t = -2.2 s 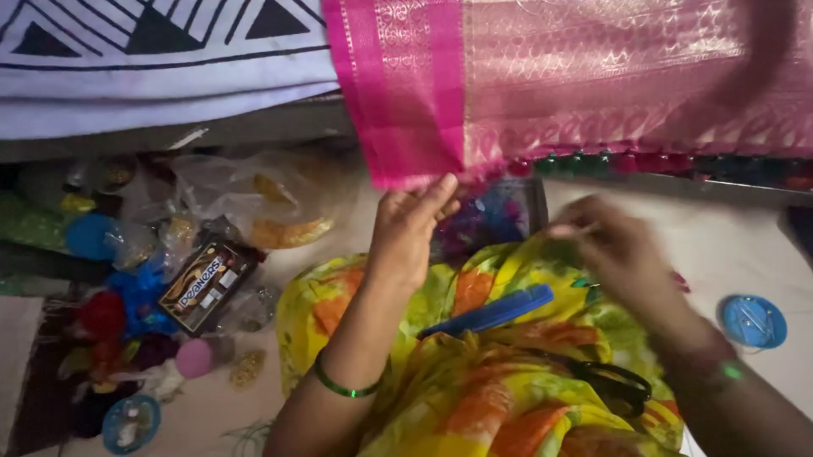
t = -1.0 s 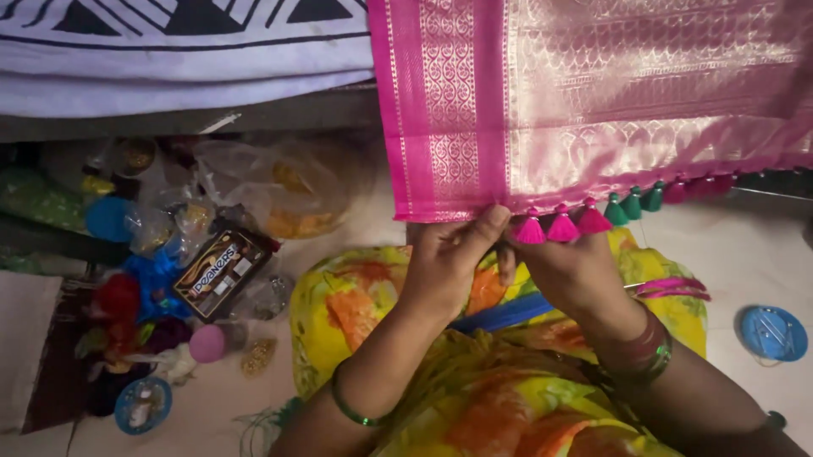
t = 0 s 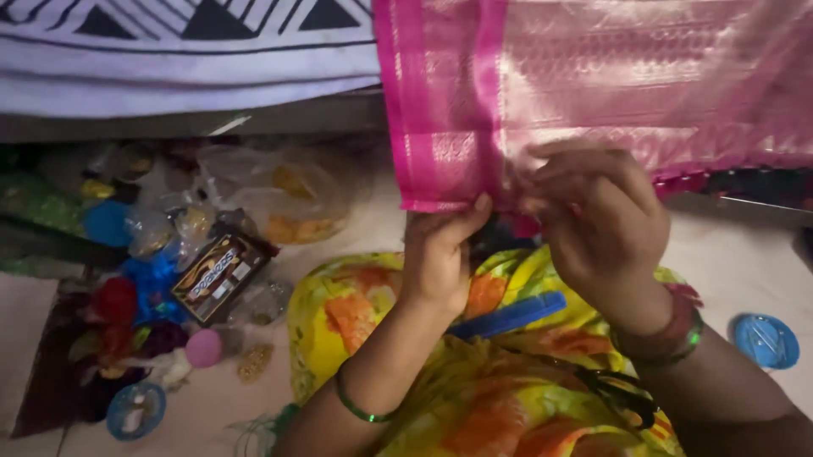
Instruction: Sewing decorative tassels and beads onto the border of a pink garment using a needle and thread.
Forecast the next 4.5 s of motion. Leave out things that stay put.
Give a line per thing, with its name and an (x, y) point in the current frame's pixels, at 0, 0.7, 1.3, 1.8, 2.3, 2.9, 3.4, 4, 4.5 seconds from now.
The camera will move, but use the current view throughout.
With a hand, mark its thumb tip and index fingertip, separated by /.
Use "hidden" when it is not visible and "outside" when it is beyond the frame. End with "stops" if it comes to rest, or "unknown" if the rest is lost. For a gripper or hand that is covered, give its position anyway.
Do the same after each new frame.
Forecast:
pink saree with gold pattern: (572, 95) (561, 91) (563, 89) (571, 86) (564, 86) (561, 88) (583, 65) (593, 47) (536, 150)
green thread bundle with needle: hidden (499, 198) (502, 232) (503, 253) (474, 207) hidden hidden hidden hidden
left hand: (483, 202)/(485, 187) (482, 195)/(497, 182) (476, 190)/(486, 186) (478, 208)/(487, 194) (470, 206)/(482, 201) (479, 200)/(480, 198) (481, 208)/(486, 200) (480, 204)/(485, 197) (508, 174)/(481, 197)
right hand: (519, 198)/(522, 193) (561, 154)/(575, 150) unknown

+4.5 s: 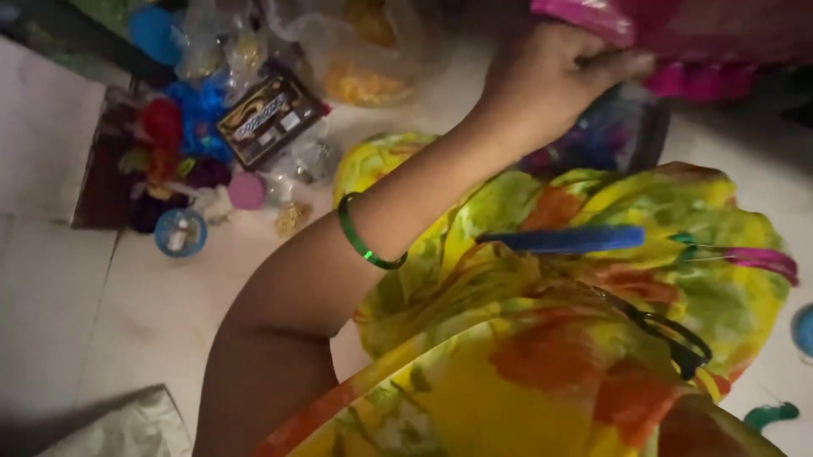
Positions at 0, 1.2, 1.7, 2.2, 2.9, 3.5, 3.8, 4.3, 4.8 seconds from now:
pink saree with gold pattern: (699, 28) outside outside outside outside outside outside outside outside
thin gold thread: hidden hidden (589, 250) (571, 263) (610, 261) hidden hidden hidden hidden
left hand: (646, 57)/(589, 87) (605, 82)/(615, 95) (604, 81)/(617, 91) (606, 81)/(618, 94) (603, 81)/(611, 95) (581, 120)/(591, 104) (559, 112)/(568, 109) (567, 102)/(565, 91) (567, 117)/(565, 109)

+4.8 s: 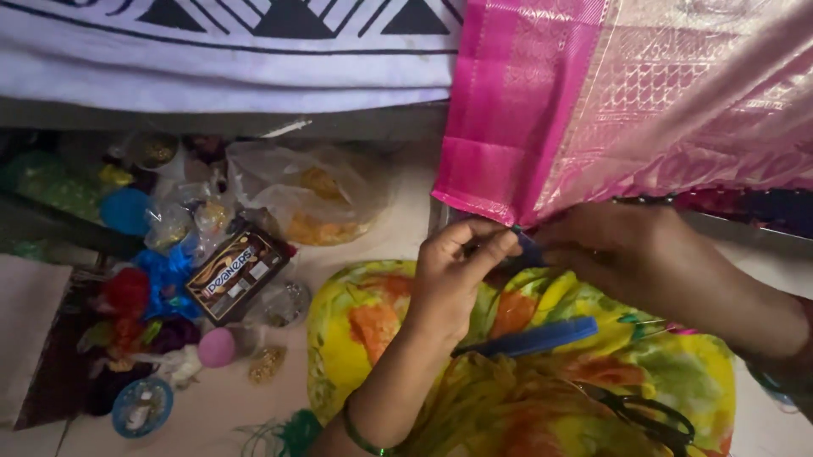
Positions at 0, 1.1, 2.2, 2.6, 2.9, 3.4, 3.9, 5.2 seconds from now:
pink saree with gold pattern: (629, 99) (620, 96) (641, 83) (629, 99) (624, 107) (622, 114) (623, 113) (634, 100)
green thread bundle with needle: hidden hidden hidden (522, 230) (513, 238) (510, 245) (517, 248) hidden
left hand: (509, 240)/(507, 233) (502, 244)/(500, 241) (504, 240)/(502, 229) (510, 238)/(507, 229) (512, 244)/(500, 233) (512, 255)/(508, 235) (515, 253)/(512, 235) (524, 250)/(516, 245)
right hand: (563, 259)/(549, 237) (537, 237)/(525, 217) (517, 221)/(483, 205) (538, 234)/(530, 222) (541, 224)/(525, 224) (553, 239)/(542, 236) (553, 237)/(544, 226) (529, 231)/(533, 224)

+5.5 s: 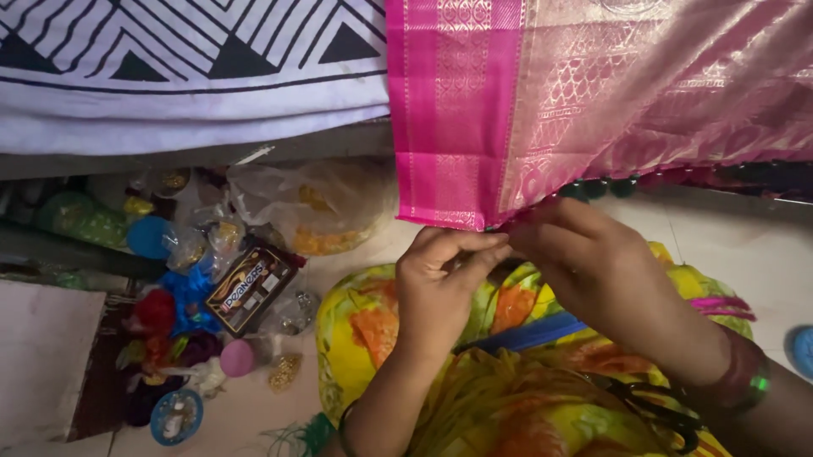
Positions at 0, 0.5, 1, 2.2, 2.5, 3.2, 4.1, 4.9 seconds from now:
thin gold thread: hidden hidden (507, 243) (488, 241) (482, 231) hidden hidden (512, 238)
left hand: (498, 247)/(495, 239) (485, 243)/(483, 241) (492, 248)/(488, 246) (463, 249)/(465, 238) (467, 230)/(456, 235) (496, 246)/(496, 238) (484, 250)/(474, 243) (476, 246)/(471, 241)
right hand: (529, 252)/(514, 233) (508, 248)/(502, 224) (518, 250)/(510, 231) (519, 251)/(513, 234) (534, 249)/(496, 235) (521, 239)/(515, 222) (513, 238)/(511, 227) (539, 243)/(547, 242)

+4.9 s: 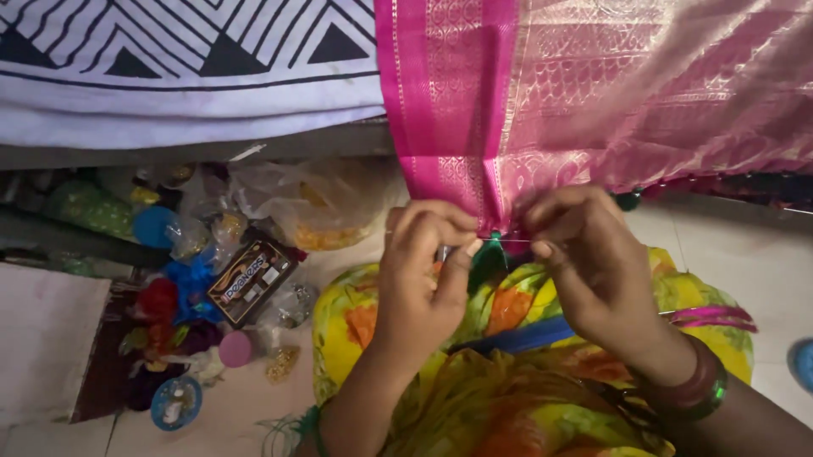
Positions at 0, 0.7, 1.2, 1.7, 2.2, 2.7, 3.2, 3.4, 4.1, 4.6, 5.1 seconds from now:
pink saree with gold pattern: (578, 99) (572, 116) (580, 139) (595, 121) (577, 130) (586, 126) (585, 110) (564, 120) (531, 133) (520, 150) (520, 150)
green thread bundle with needle: (486, 264) (470, 264) (461, 265) (460, 228) hidden hidden hidden (457, 262) hidden hidden (426, 326)
black-handled scissors: hidden hidden (584, 389) (581, 355) (577, 306) (594, 307) (658, 261) (638, 256) (601, 254) (592, 256) (567, 392)
thin gold thread: (508, 240) hidden hidden (461, 213) hidden hidden hidden hidden hidden hidden hidden
green tassel: hidden (496, 230) (469, 208) (463, 208) (470, 217) (471, 216) (471, 205) (472, 201) (483, 202) (481, 176) (481, 176)
left hand: (472, 247)/(466, 242) (496, 263)/(489, 261) (464, 231)/(456, 230) (450, 226)/(449, 230) (451, 234)/(448, 239) (451, 233)/(446, 232) (481, 204)/(486, 194) (476, 220)/(486, 217) (475, 223)/(489, 225) (466, 224)/(478, 227) (425, 367)/(438, 374)
right hand: (536, 245)/(544, 244) (519, 306)/(504, 285) (638, 429)/(608, 389) unknown

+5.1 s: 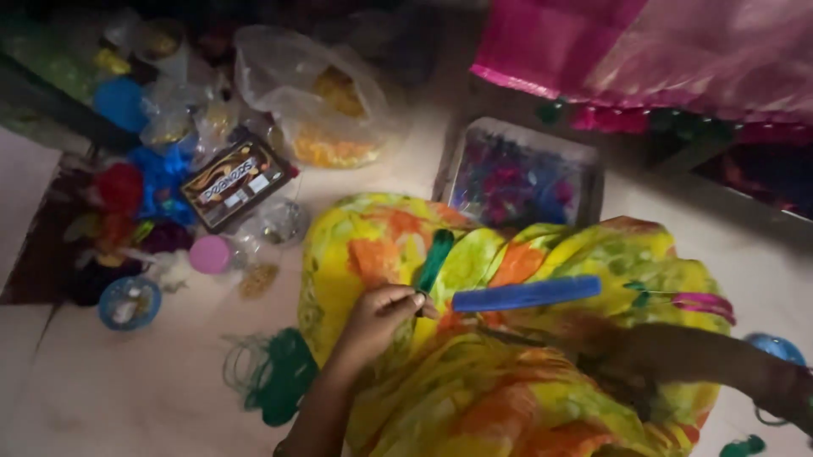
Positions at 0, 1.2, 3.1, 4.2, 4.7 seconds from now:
pink saree with gold pattern: (648, 57) (768, 23) outside outside outside
green thread bundle with needle: (436, 260) hidden hidden (705, 308) (705, 308)
black-handled scissors: (559, 345) (598, 343) (598, 343) (572, 331) hidden
green tassel: (550, 112) (550, 112) (550, 112) (604, 17) (586, 23)
left hand: (421, 303)/(432, 313) (541, 102)/(553, 93) (507, 46)/(581, 43) (622, 45)/(624, 26) (616, 31)/(615, 34)
right hand: (607, 368)/(579, 347) (639, 199)/(659, 168) unknown

